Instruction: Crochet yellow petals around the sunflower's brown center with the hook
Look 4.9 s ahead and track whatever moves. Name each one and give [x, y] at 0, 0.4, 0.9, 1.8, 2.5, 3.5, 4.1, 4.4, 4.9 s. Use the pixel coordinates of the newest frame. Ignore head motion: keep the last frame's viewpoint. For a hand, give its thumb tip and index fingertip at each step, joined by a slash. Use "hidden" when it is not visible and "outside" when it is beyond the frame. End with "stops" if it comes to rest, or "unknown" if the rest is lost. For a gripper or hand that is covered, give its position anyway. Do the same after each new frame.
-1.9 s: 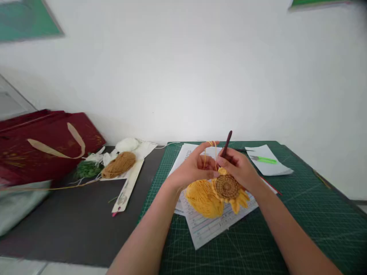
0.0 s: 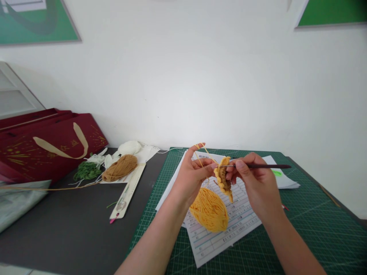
dark-handled crochet hook: [258, 166] [261, 170] [257, 171] [263, 165] [281, 175] [281, 201] [259, 197] [253, 199] [250, 202]
left hand: [221, 164]/[205, 146] [227, 171]/[209, 145] [230, 174]/[208, 141] [233, 176]/[206, 137] [229, 176]/[207, 140] [231, 175]/[208, 144] [227, 173]/[205, 142] [219, 162]/[207, 146] [225, 178]/[206, 144]
right hand: [236, 161]/[239, 168] [236, 164]/[240, 169] [238, 165]/[238, 168] [253, 165]/[248, 166] [253, 173]/[251, 171] [240, 185]/[237, 179] [229, 178]/[232, 183] [225, 178]/[225, 185] [224, 180]/[221, 187]

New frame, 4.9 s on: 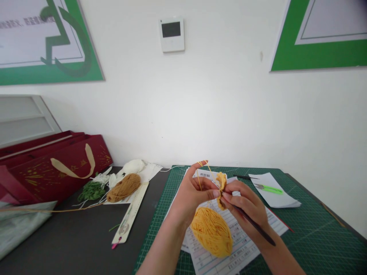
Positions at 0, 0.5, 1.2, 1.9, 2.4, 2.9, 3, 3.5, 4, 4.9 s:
crocheted sunflower: [222, 189] [227, 185] [224, 194] [225, 194] [233, 206] [232, 218] [232, 220] [235, 210] [235, 208] [226, 202]
dark-handled crochet hook: [250, 220] [253, 233] [267, 197] [256, 194] [263, 202] [270, 191] [269, 190] [259, 194] [258, 197] [256, 217]
left hand: [225, 196]/[207, 163] [229, 194]/[204, 161] [226, 188]/[197, 155] [228, 191]/[204, 158] [231, 195]/[215, 167] [228, 202]/[219, 163] [226, 204]/[220, 165] [230, 197]/[216, 163] [234, 203]/[202, 157] [229, 195]/[200, 155]
right hand: [225, 199]/[223, 205] [229, 200]/[226, 203] [245, 191]/[241, 191] [235, 188]/[238, 193] [237, 194]/[236, 195] [258, 192]/[255, 194] [260, 191]/[256, 194] [236, 189]/[240, 192] [235, 192]/[235, 195] [229, 197]/[228, 199]

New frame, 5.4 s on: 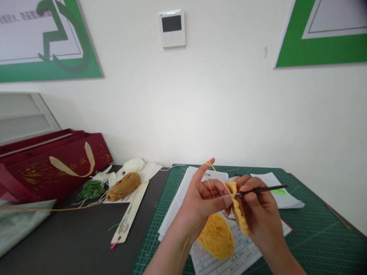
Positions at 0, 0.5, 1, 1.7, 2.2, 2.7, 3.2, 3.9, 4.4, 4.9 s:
crocheted sunflower: [238, 208] [236, 209] [233, 209] [232, 204] [227, 202] [222, 199] [226, 190] [231, 201] [235, 200] [239, 213]
dark-handled crochet hook: [259, 190] [266, 188] [276, 194] [285, 231] [264, 222] [248, 216] [259, 230] [261, 193] [261, 238] [288, 204]
left hand: [237, 203]/[214, 161] [235, 202]/[214, 160] [233, 201]/[217, 166] [238, 200]/[219, 168] unknown
right hand: [249, 193]/[245, 193] [257, 190]/[253, 192] [258, 196]/[252, 196] [244, 208]/[240, 207] unknown

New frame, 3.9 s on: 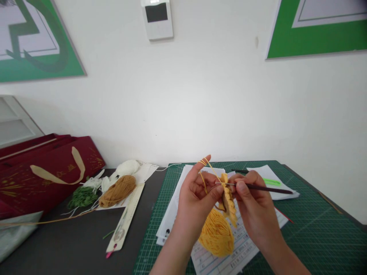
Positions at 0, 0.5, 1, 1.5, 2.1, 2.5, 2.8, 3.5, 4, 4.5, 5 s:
crocheted sunflower: [228, 199] [232, 197] [236, 212] [235, 221] [236, 224] [237, 215] [235, 207] [231, 191] [235, 199] [231, 198] [228, 199]
dark-handled crochet hook: [258, 188] [260, 235] [285, 198] [279, 189] [286, 194] [254, 181] [262, 191] [255, 182] [264, 179] [271, 183] [276, 197]
left hand: [226, 185]/[209, 157] [232, 189]/[219, 166] [232, 196]/[225, 166] [230, 202]/[231, 174] [228, 204]/[232, 175] [232, 193]/[227, 171] [232, 192]/[216, 160] [233, 193]/[218, 164] [232, 193]/[220, 167] [231, 193]/[220, 168] [228, 192]/[218, 169]
right hand: [237, 182]/[243, 190] [238, 195]/[234, 201] [258, 195]/[258, 193] [263, 190]/[260, 193] [262, 195]/[260, 196] [245, 178]/[243, 190] [237, 185]/[243, 191] [243, 184]/[240, 186] [254, 180]/[250, 183] [251, 184]/[248, 187] [243, 194]/[240, 193]

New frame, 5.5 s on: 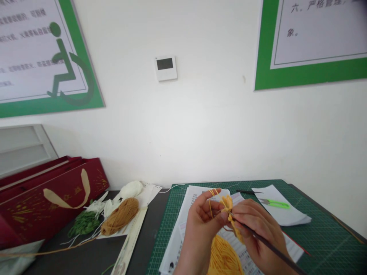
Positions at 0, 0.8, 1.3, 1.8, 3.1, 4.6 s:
crocheted sunflower: [231, 214] [227, 213] [232, 219] [237, 221] [229, 230] [232, 232]
dark-handled crochet hook: [267, 244] [266, 242] [257, 208] [265, 219] [264, 244] [269, 205]
left hand: [233, 213]/[221, 193] [224, 208]/[214, 187] [229, 208]/[221, 193] [235, 212]/[223, 189] [232, 212]/[222, 194] [235, 214]/[224, 195]
right hand: [238, 222]/[232, 221] [235, 219]/[232, 218] [240, 201]/[245, 213] [238, 212]/[237, 211] [236, 218]/[232, 216] [259, 204]/[253, 208]

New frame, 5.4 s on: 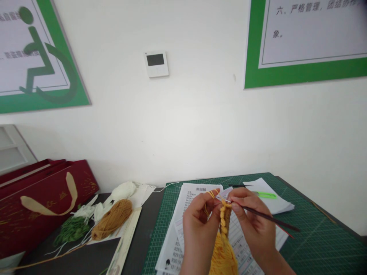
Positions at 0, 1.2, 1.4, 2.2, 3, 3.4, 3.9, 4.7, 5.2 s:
crocheted sunflower: [225, 218] [225, 219] [225, 219] [233, 227] [225, 218] [224, 219] [220, 222] [224, 225] [220, 217]
dark-handled crochet hook: [261, 215] [255, 206] [257, 223] [247, 197] [255, 192] [260, 196] [264, 242] [258, 242] [254, 229]
left hand: [225, 204]/[219, 192] [224, 204]/[218, 193] [224, 205]/[216, 193] [227, 205]/[207, 177] [221, 203]/[209, 183] [220, 203]/[209, 185] [220, 202]/[206, 185] [219, 201]/[211, 189] [219, 204]/[206, 188]
right hand: [234, 204]/[232, 205] [230, 201]/[228, 202] [230, 205]/[227, 204] [233, 198]/[232, 199] [241, 196]/[238, 197] [242, 199]/[238, 200] [232, 217]/[225, 219] [228, 213]/[220, 217] [226, 208]/[223, 210]

